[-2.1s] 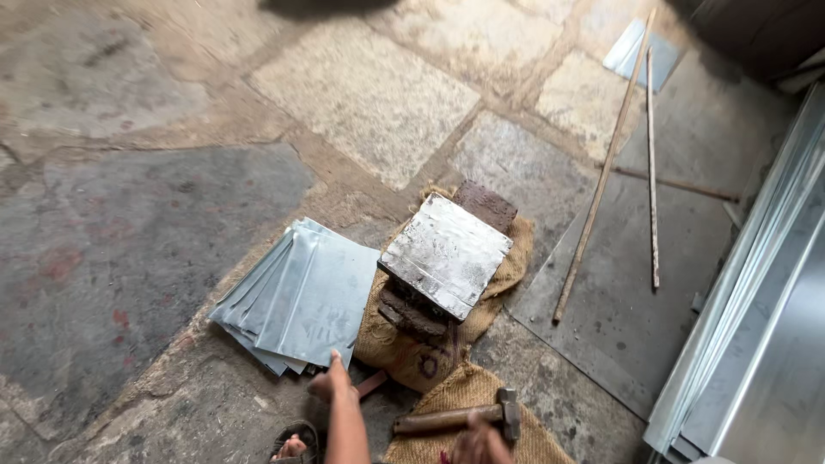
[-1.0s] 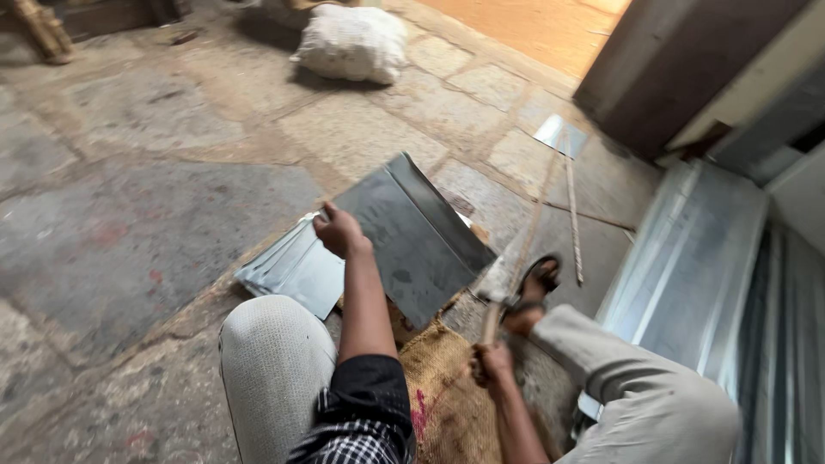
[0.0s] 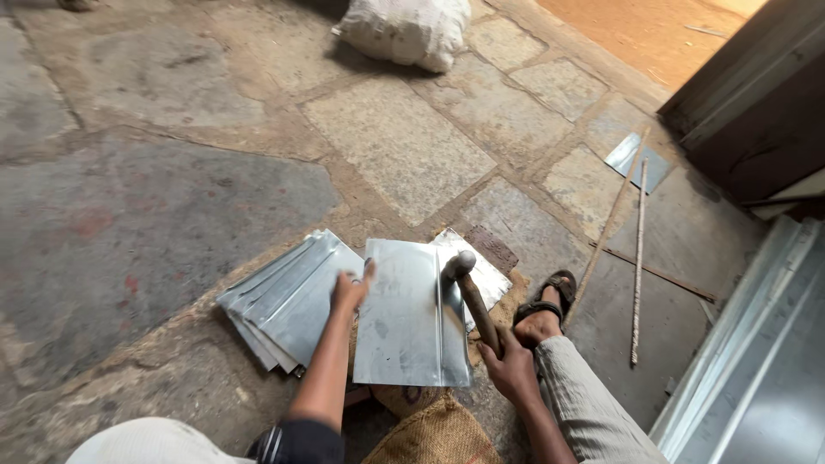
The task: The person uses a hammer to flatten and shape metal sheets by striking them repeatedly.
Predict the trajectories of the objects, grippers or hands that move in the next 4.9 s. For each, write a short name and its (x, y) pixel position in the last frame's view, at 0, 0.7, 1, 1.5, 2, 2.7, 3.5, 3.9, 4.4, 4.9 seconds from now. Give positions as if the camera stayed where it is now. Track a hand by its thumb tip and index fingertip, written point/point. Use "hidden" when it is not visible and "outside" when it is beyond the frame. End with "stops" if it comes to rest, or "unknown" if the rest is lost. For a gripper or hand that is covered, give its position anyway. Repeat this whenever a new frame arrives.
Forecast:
ridged galvanized metal sheet: (409, 313) (402, 311) (397, 307) (398, 300) (404, 295) (404, 284) (405, 278) (406, 272) (405, 267) (407, 261)
wooden-handled hammer: (474, 303) (721, 261) (529, 267) (743, 261) (523, 274) (514, 275) (570, 262) (622, 251) (749, 330) (523, 276)
left hand: (376, 270)/(353, 275) (381, 306)/(349, 298) (377, 305)/(346, 297) (379, 298)/(348, 291) (385, 293)/(355, 288) (384, 284)/(358, 286) (385, 278)/(358, 280) (386, 272)/(360, 275) (385, 266)/(359, 268) (386, 261)/(358, 260)
right hand: (480, 346)/(490, 330) (599, 289)/(570, 304) (506, 296)/(495, 307) (651, 274)/(618, 275) (512, 314)/(500, 324) (507, 328)/(502, 331) (550, 320)/(532, 332) (531, 321)/(521, 316) (676, 329)/(623, 326) (507, 335)/(499, 344)

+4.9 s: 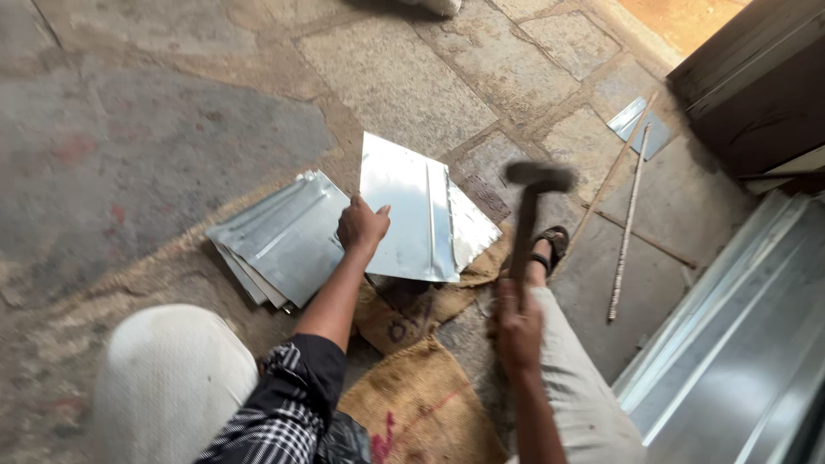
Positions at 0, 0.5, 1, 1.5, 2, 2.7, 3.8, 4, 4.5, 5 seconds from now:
ridged galvanized metal sheet: (407, 210) (403, 212) (400, 208) (400, 206) (400, 199) (400, 197) (376, 264) stops
wooden-handled hammer: (526, 227) (512, 249) (744, 262) (526, 238) (467, 273) (504, 241) (524, 205) (482, 232) (468, 249) (470, 253)
left hand: (386, 209)/(358, 205) (383, 208)/(353, 204) (381, 205)/(350, 200) (380, 202)/(351, 194) (381, 197)/(353, 192) (381, 193)/(354, 189) (353, 247)/(335, 232) (352, 240)/(324, 229) (352, 242)/(326, 240) (353, 245)/(331, 253)
right hand: (504, 283)/(494, 292) (496, 292)/(492, 299) (613, 286)/(593, 279) (519, 304)/(510, 302) (486, 320)/(484, 328) (492, 269)/(503, 264) (511, 236)/(522, 228) (478, 254)/(485, 254) (462, 268)/(481, 274) (464, 277)/(480, 283)

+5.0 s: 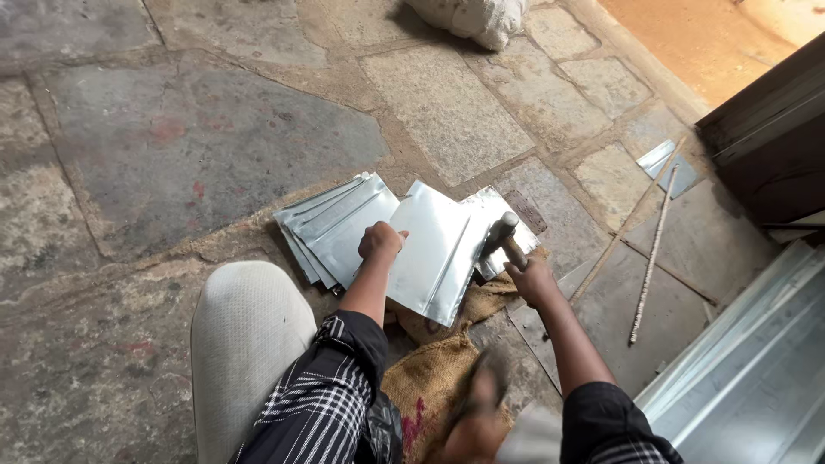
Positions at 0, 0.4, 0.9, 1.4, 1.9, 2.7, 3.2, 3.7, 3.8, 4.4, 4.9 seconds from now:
ridged galvanized metal sheet: (428, 253) (406, 256) (404, 243) (410, 242) (411, 243) (410, 242) (411, 238) (412, 242) (410, 240) (417, 238) (424, 234)
wooden-handled hammer: (512, 247) (495, 242) (522, 220) (509, 236) (538, 221) (552, 193) (532, 204) (529, 214) (548, 196) (529, 207) (611, 162)
left hand: (409, 232)/(388, 239) (385, 238)/(359, 239) (385, 223)/(359, 217) (394, 221)/(369, 214) (394, 220)/(370, 214) (393, 219)/(368, 212) (395, 219)/(372, 214) (395, 218)/(371, 214) (396, 219)/(372, 216) (398, 218)/(373, 215) (406, 214)/(381, 212)
right hand: (506, 267)/(519, 276) (493, 261)/(505, 268) (518, 234)/(520, 239) (504, 253)/(510, 261) (537, 229)/(528, 230) (545, 216)/(547, 218) (532, 222)/(526, 232) (528, 228)/(524, 239) (548, 213)/(542, 216) (524, 231)/(519, 238) (596, 202)/(584, 199)

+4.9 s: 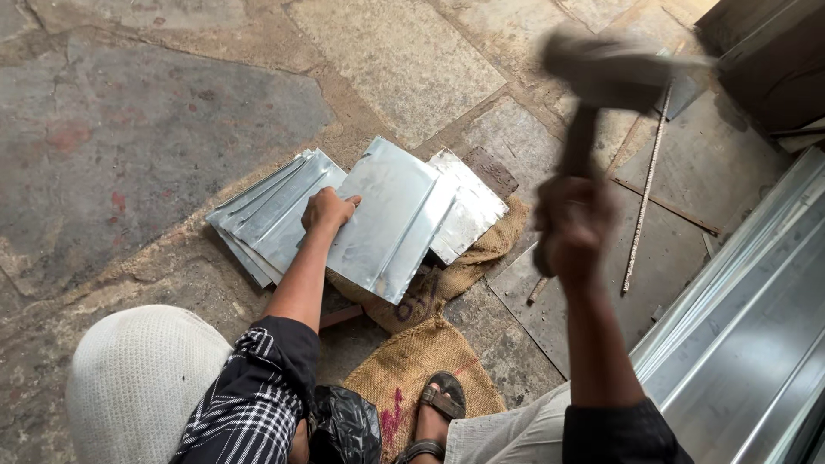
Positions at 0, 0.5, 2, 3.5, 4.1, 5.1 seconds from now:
ridged galvanized metal sheet: (385, 219) (390, 216) (389, 215) (391, 215) (400, 214) (399, 201)
wooden-handled hammer: (583, 135) (516, 205) (487, 195) (580, 168) (555, 175) (484, 208)
right hand: (565, 189)/(551, 185) (510, 222)/(503, 223) (494, 211)/(498, 196) (536, 206)/(535, 200) (539, 211)/(534, 199) (480, 229)/(487, 216)

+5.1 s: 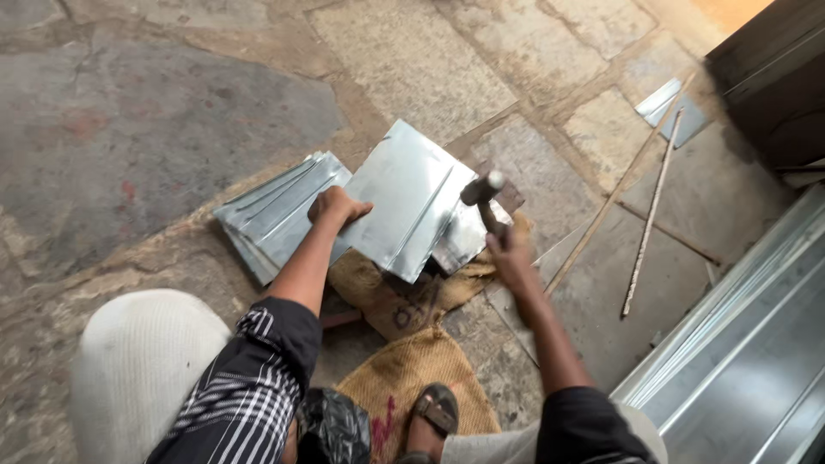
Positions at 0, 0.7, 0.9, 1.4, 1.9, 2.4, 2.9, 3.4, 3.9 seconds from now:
ridged galvanized metal sheet: (406, 201) (398, 208) (397, 208) (401, 210) (405, 209) (403, 203) (400, 198) (389, 201) (396, 194)
wooden-handled hammer: (490, 215) (522, 190) (568, 166) (553, 162) (542, 155) (512, 189) (525, 142) (469, 197) (469, 206)
left hand: (368, 206)/(339, 201) (367, 219)/(335, 216) (370, 224)/(338, 219) (374, 224)/(342, 224) (376, 225)/(344, 224) (376, 220)/(344, 222) (373, 222)/(346, 229) (364, 220)/(340, 227) (365, 216)/(342, 224)
right hand: (484, 235)/(492, 223) (519, 209)/(526, 186) (532, 202)/(541, 175) (531, 198)/(540, 173) (523, 191)/(533, 165) (501, 219)/(509, 202) (515, 175)/(520, 156) (472, 219)/(479, 208) (481, 222)/(480, 224)

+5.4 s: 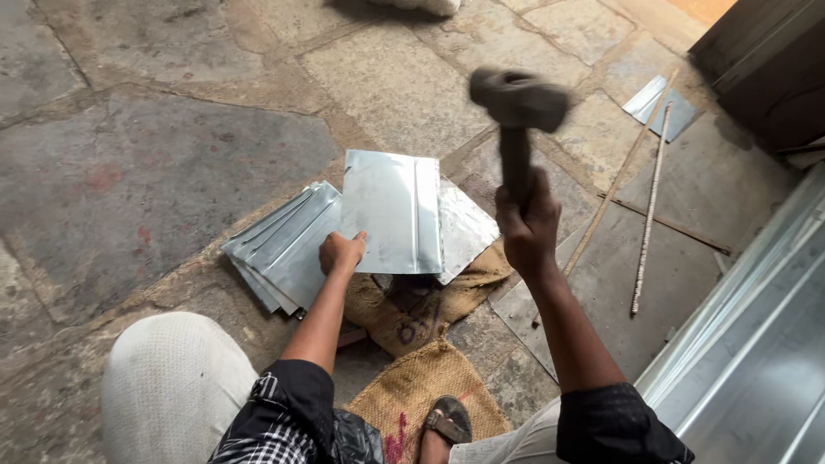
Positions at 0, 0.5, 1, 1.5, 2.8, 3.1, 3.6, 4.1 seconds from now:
ridged galvanized metal sheet: (391, 213) (384, 214) (384, 216) (384, 210) (383, 198) stops
wooden-handled hammer: (517, 144) (512, 176) (453, 216) (461, 232) (481, 218) (514, 205) (521, 191) (490, 207)
right hand: (500, 198)/(502, 197) (506, 207)/(507, 210) (457, 230)/(458, 232) (471, 232)/(470, 224) (476, 233)/(483, 232) (487, 227)/(487, 209) (495, 215)/(498, 206) (481, 229)/(484, 219)

